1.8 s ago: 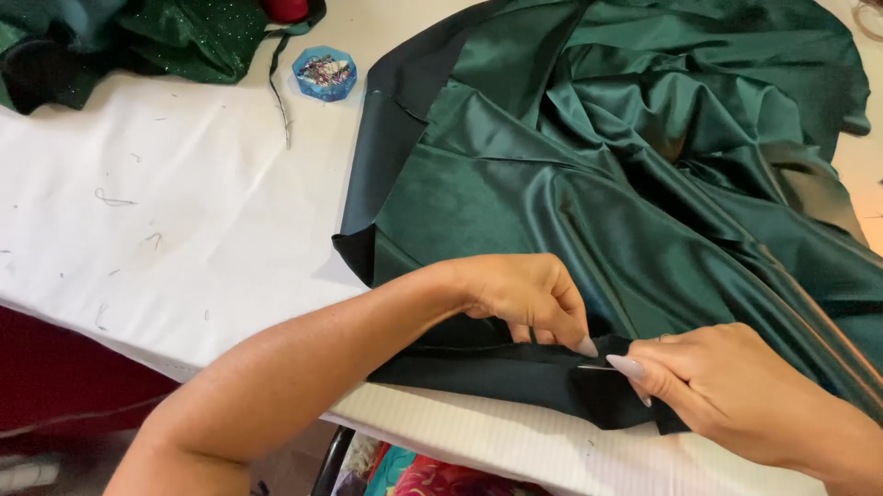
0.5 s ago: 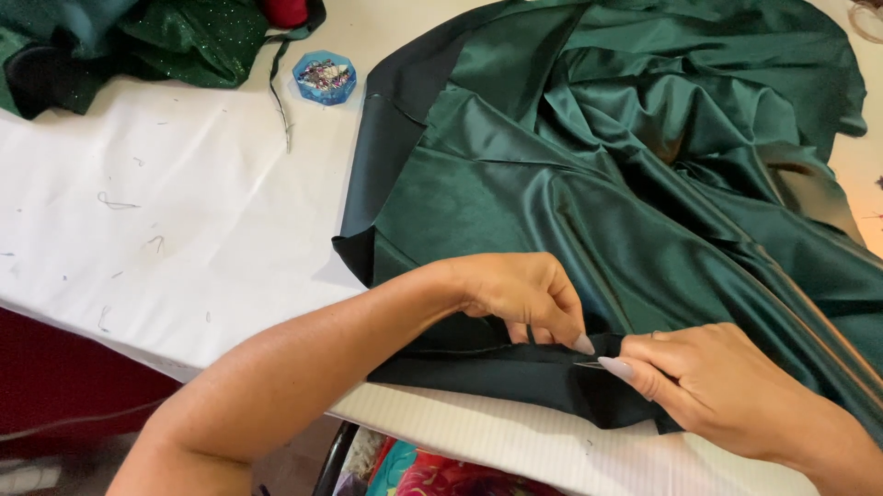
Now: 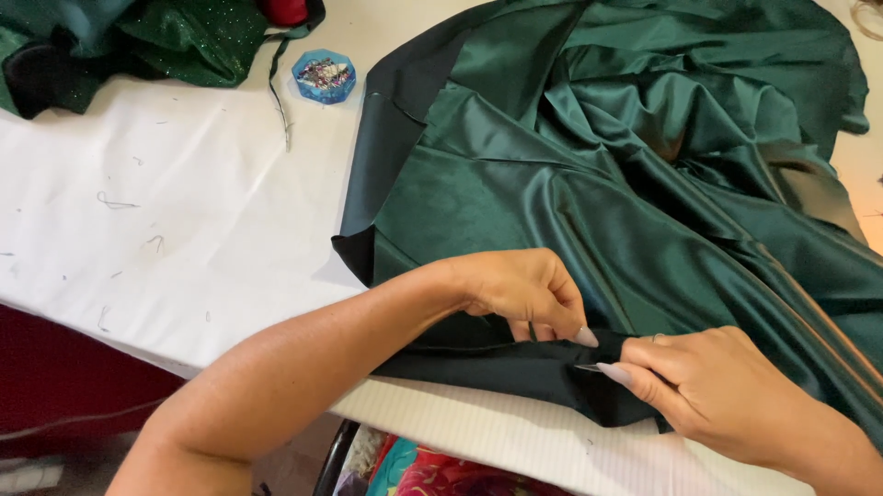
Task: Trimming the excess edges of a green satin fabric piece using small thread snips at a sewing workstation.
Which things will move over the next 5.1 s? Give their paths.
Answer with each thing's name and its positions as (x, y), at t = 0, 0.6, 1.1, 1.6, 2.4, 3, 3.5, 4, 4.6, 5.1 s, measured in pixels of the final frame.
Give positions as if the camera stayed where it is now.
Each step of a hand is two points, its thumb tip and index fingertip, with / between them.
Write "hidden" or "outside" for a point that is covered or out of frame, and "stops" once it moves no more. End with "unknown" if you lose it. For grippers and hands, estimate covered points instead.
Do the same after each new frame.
blue-handled thread snips: (626, 369) (634, 365) (629, 360) (632, 358) (627, 405) (580, 416) (626, 429) (647, 375) (643, 375) (639, 373)
left hand: (592, 341)/(574, 346) (595, 338)/(567, 338) (596, 338)/(569, 335) (594, 334)/(572, 331) (594, 327)/(570, 325) (594, 318)/(553, 311) (592, 345)/(568, 345) stops
right hand: (619, 372)/(657, 390) (636, 357)/(652, 403) (630, 354)/(648, 397) (634, 350)/(653, 396) (606, 435)/(621, 404) (590, 389)/(600, 399) (623, 435)/(621, 434) (648, 361)/(668, 414) (644, 363)/(661, 410) (638, 364)/(660, 405)

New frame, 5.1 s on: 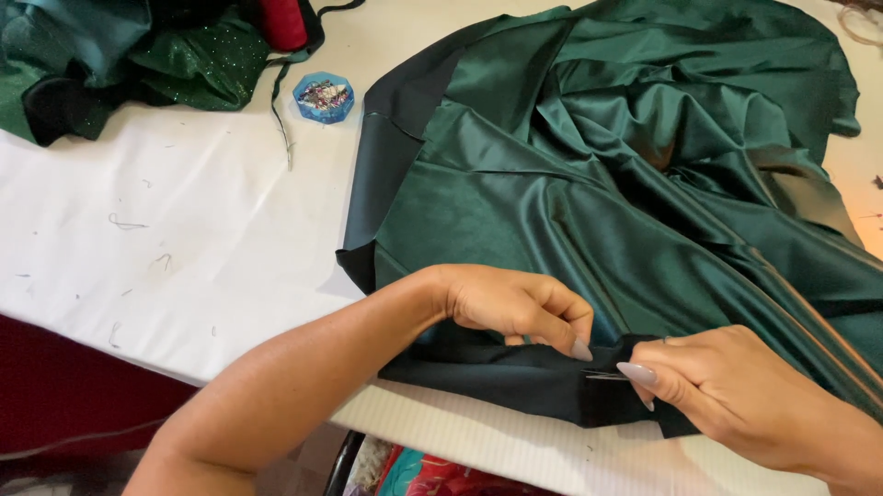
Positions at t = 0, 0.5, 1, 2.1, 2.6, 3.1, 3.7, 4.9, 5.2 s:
green satin fabric piece: (625, 212) (624, 210) (632, 213) (599, 209) (601, 209) (603, 210) (605, 212) (609, 213) (613, 216)
blue-handled thread snips: (635, 378) (626, 380) (576, 418) (615, 373) (610, 366) (605, 367) (604, 365) (620, 386) (560, 417)
left hand: (582, 354)/(562, 351) (583, 346)/(565, 347) (584, 326)/(558, 327) (550, 355)/(538, 351) (549, 347)/(540, 349) (550, 346)/(540, 347) (552, 344)/(541, 344) (556, 340)/(544, 340) (550, 352)/(525, 346)
right hand: (633, 368)/(657, 409) (627, 379)/(654, 400) (585, 388)/(600, 406) (617, 366)/(640, 404) (612, 357)/(637, 400) (606, 359)/(630, 400) (602, 362)/(630, 393) (586, 416)/(635, 393) (565, 390)/(587, 403)

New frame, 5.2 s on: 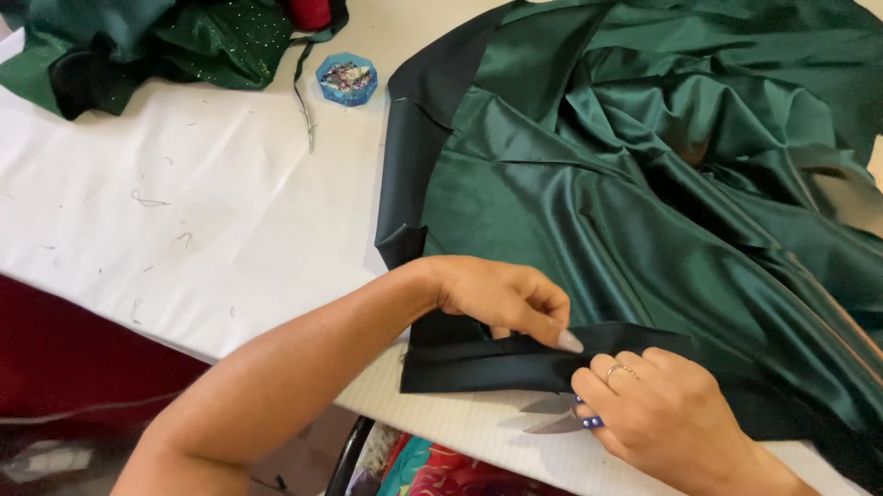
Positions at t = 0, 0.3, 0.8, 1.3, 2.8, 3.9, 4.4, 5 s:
blue-handled thread snips: (577, 413) (572, 423) (630, 387) (617, 362) (615, 361) (614, 369) (634, 382) (561, 421)
left hand: (571, 347)/(545, 340) (574, 326)/(540, 320) (565, 341)/(544, 339) (567, 342)/(548, 339) (566, 339)/(546, 337) (567, 336)/(542, 327) (565, 323)/(542, 322) (554, 319)/(527, 312)
right hand: (583, 386)/(605, 401) (586, 396)/(593, 407) (625, 386)/(637, 402) (616, 355)/(649, 396) (614, 353)/(641, 398) (595, 372)/(642, 393) (584, 400)/(668, 386) (558, 396)/(575, 401)

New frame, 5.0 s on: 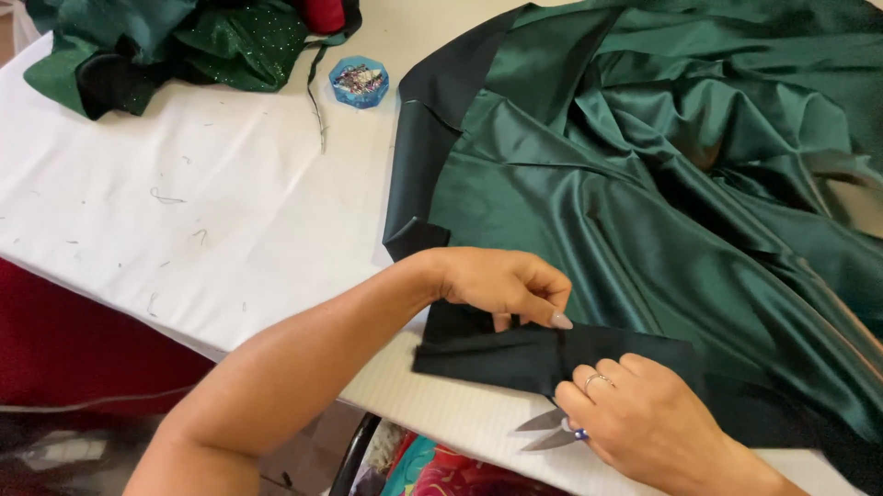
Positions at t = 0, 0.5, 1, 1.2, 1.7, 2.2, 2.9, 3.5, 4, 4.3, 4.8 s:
green satin fabric piece: (654, 208) (657, 216) (650, 225) (656, 229) (659, 230) (657, 228) (657, 227) (656, 227) (651, 227) stops
blue-handled thread snips: (570, 428) (637, 456) (659, 406) (651, 405) (647, 405) (639, 407) (631, 398) (631, 402) (644, 407) (632, 406) (629, 407)
left hand: (565, 327)/(537, 318) (562, 373)/(546, 356) (587, 390)/(569, 378) (586, 392)/(569, 383) (585, 393)/(564, 379) (582, 394)/(566, 378) (579, 395)/(567, 387) (581, 395)/(567, 389) (578, 392)/(563, 382) stops
right hand: (567, 404)/(584, 409) outside/(631, 442) (659, 418)/(669, 414) (642, 418)/(661, 412) (641, 416)/(662, 415) (634, 414)/(648, 417) (626, 399)/(666, 420) (620, 408)/(655, 420) (639, 407)/(673, 428) (629, 405)/(657, 430) (626, 407)/(661, 432)

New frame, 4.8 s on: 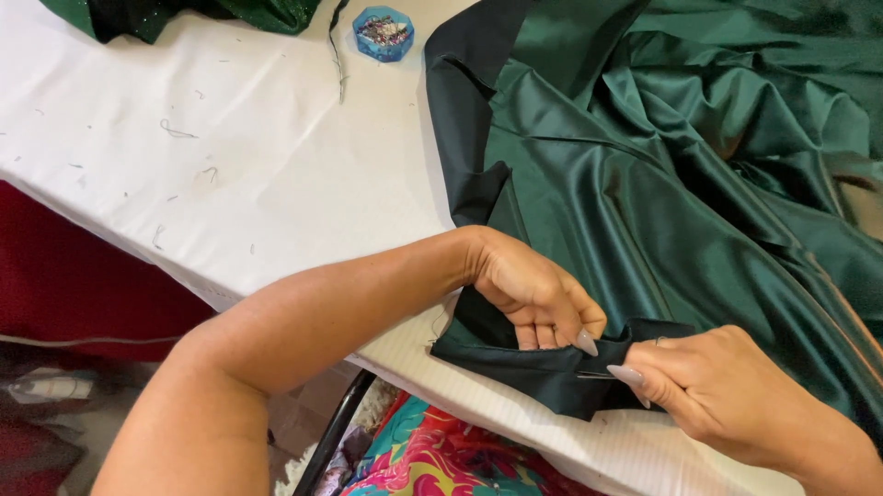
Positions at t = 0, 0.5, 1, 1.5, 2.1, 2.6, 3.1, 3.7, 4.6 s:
blue-handled thread snips: (626, 375) (630, 375) (633, 376) (631, 376) (631, 375) (628, 375) (626, 372) (645, 388) (633, 380)
right hand: (624, 373)/(654, 401) (630, 373)/(656, 402) (633, 371)/(660, 405) (629, 372)/(656, 402) (630, 372)/(657, 402) (627, 377)/(656, 396) (621, 376)/(651, 392) (641, 391)/(656, 401) (636, 376)/(660, 408)

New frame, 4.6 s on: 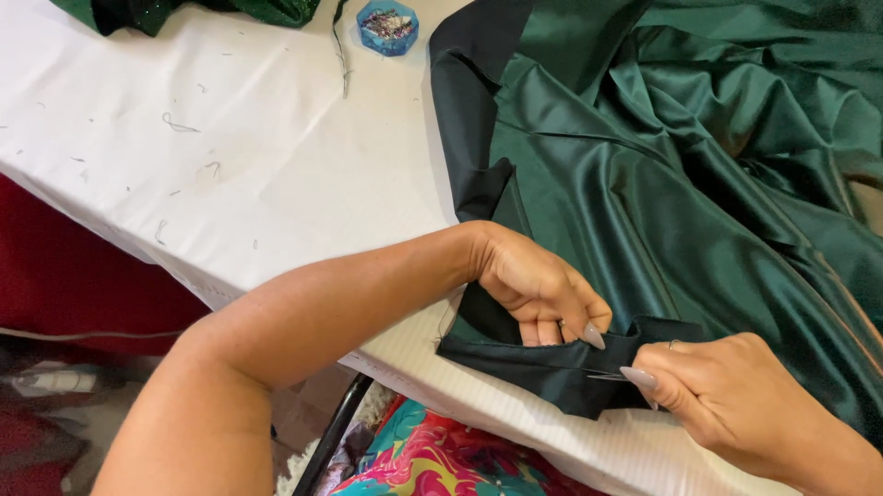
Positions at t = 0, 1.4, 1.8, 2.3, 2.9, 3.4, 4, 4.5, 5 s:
blue-handled thread snips: (637, 379) (581, 423) (588, 413) (582, 425) (633, 372) (624, 370) stops
left hand: (594, 345)/(577, 336) (589, 330)/(558, 326) (579, 351)/(538, 333) (581, 341)/(549, 321) (585, 343)/(575, 337) stops
right hand: (641, 375)/(664, 408) (587, 391)/(602, 404) (598, 384)/(617, 395) (582, 415)/(597, 405) (640, 367)/(654, 406) (629, 364)/(646, 404) (617, 365)/(660, 395) stops

